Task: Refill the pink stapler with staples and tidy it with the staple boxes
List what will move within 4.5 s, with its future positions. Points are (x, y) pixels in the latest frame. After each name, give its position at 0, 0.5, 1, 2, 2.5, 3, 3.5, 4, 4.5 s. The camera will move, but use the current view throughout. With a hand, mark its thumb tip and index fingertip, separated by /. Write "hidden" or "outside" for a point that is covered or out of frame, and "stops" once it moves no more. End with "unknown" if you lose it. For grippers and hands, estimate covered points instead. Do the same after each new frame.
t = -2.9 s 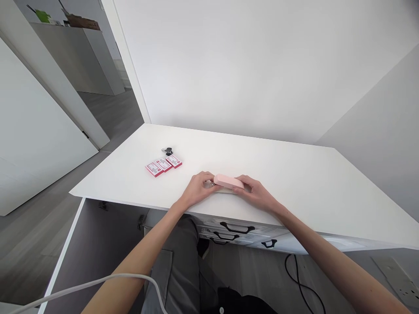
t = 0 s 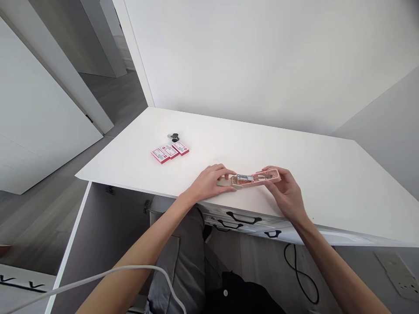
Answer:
red and white staple box: (181, 147) (181, 147) (185, 147) (190, 151) (237, 190) (218, 188) (198, 171) (191, 165) (199, 166)
left hand: (237, 190)/(238, 176) (235, 186)/(237, 172) (194, 159)/(191, 150) (196, 159)/(188, 142) (239, 206)/(234, 176) (216, 184)/(210, 177) (196, 168)/(192, 166) (187, 162)/(182, 155) (200, 166)/(196, 146)
right hand: (266, 180)/(267, 171) (274, 185)/(274, 175) (272, 184)/(273, 176) (279, 180)/(280, 170) (247, 203)/(243, 186) (224, 189)/(215, 193) (198, 181)/(198, 176) (201, 178)/(201, 173) (195, 181)/(196, 177)

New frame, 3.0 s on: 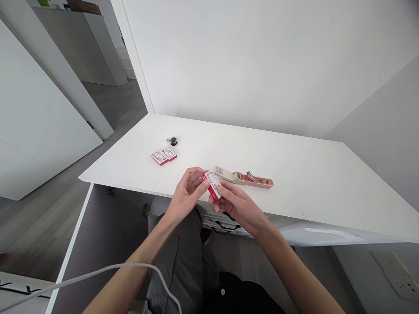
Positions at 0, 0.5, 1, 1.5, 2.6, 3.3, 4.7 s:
red and white staple box: (212, 185) (194, 171) (188, 166) (196, 167) (192, 162) (199, 166) (176, 163)
left hand: (210, 181)/(205, 176) (192, 168)/(189, 167) (185, 163)/(180, 157) (197, 167)/(193, 149) (185, 157)/(185, 146) (194, 164)/(197, 153) (179, 168)/(175, 159)
right hand: (217, 185)/(210, 191) (194, 180)/(195, 176) (198, 178)/(198, 174) (192, 181)/(193, 178) (201, 170)/(198, 174) (205, 171)/(207, 170) (198, 177)/(199, 178)

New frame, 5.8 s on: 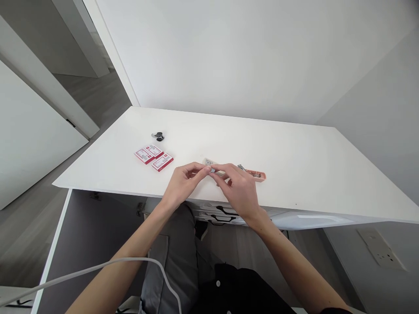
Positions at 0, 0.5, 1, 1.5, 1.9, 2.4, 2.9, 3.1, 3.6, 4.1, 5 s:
pink stapler: (244, 172) (235, 169) (234, 170) stops
strip of metal staples: (212, 169) (255, 160) (249, 166) (247, 166) (246, 165) (241, 166) (241, 166) (240, 166) (240, 166) (240, 166) hidden
left hand: (213, 167)/(213, 173) (209, 179)/(213, 160) (208, 165)/(220, 149) (201, 171)/(210, 161) (200, 178)/(209, 167) (200, 183)/(209, 170) stops
right hand: (211, 172)/(208, 171) (257, 162)/(254, 162) (251, 169)/(249, 168) (248, 168)/(247, 167) (247, 166)/(246, 166) (243, 166)/(241, 166) (242, 166)/(240, 167) (241, 166)/(240, 167) (241, 166)/(240, 166) (242, 166)/(241, 168) (242, 171)/(245, 162)

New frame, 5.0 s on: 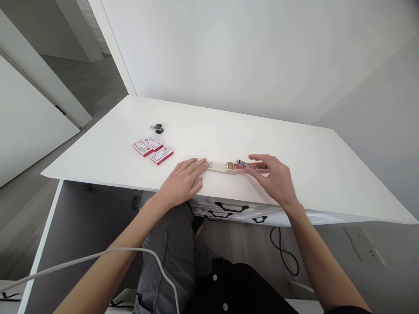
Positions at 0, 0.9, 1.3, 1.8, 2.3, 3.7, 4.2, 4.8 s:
pink stapler: (234, 168) (234, 166) (230, 164) (221, 163) (215, 163) (241, 156) stops
red and white staple box: (162, 155) (162, 155) (162, 155) (162, 155) (162, 155) (218, 158) (229, 160) (229, 160)
left hand: (201, 179)/(209, 166) (200, 179)/(209, 166) (200, 179)/(208, 167) (200, 180)/(211, 168) (199, 180)/(211, 168) (220, 176)/(224, 155) (204, 162)/(211, 147) (158, 145)/(142, 130)
right hand: (245, 168)/(248, 159) (246, 160)/(247, 152) (230, 158)/(232, 152) (217, 159)/(220, 158) (210, 162)/(214, 162) (235, 167)/(243, 161) (238, 170)/(244, 159) (249, 172)/(252, 162)

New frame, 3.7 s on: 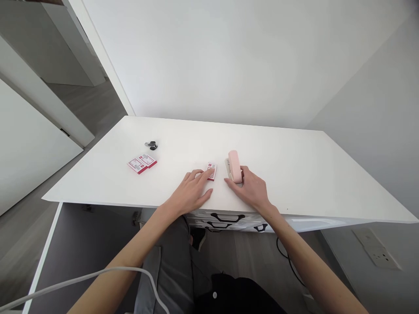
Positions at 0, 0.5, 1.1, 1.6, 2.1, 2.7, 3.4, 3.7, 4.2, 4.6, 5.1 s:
red and white staple box: (211, 171) (221, 171) (221, 171) (221, 171) hidden hidden hidden hidden hidden hidden hidden
red and white staple box: (148, 160) (148, 160) (147, 160) (190, 165) (221, 168) hidden hidden hidden hidden hidden hidden
red and white staple box: (137, 165) (137, 165) (136, 164) (177, 167) (210, 168) (223, 166) stops
black binder clip: (152, 145) (152, 145) (152, 145) (152, 145) (152, 145) (152, 145) (152, 145) (152, 145) (154, 144) (176, 145) (216, 156)
left hand: (212, 189)/(215, 169) (196, 177)/(202, 162) (153, 164)/(138, 150) (191, 172)/(184, 153) (221, 178)/(222, 153) (229, 185)/(227, 147) (224, 179)/(221, 150) (191, 152)/(186, 141) (165, 150)/(156, 141) (181, 153)/(177, 142) (206, 161)/(217, 151)
right hand: (227, 179)/(236, 172) (230, 182)/(236, 170) (240, 183)/(243, 172) stops

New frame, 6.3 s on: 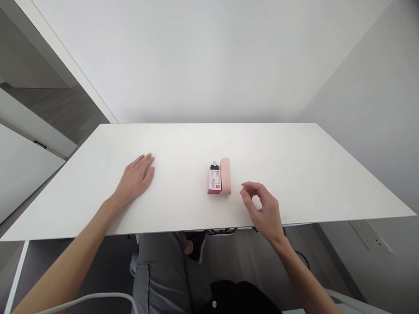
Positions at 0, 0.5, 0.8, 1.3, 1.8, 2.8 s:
pink stapler: (226, 176) (226, 176) (226, 176) (234, 177) (267, 171) hidden
red and white staple box: (215, 181) (215, 181) (215, 181) (223, 181) (257, 174) hidden
black binder clip: (215, 166) (215, 166) (215, 166) (218, 167) (247, 162) hidden
right hand: (244, 191)/(241, 187) (166, 194)/(173, 175) (175, 171)/(187, 157) (189, 168)/(201, 156) (221, 163)/(229, 150) unknown

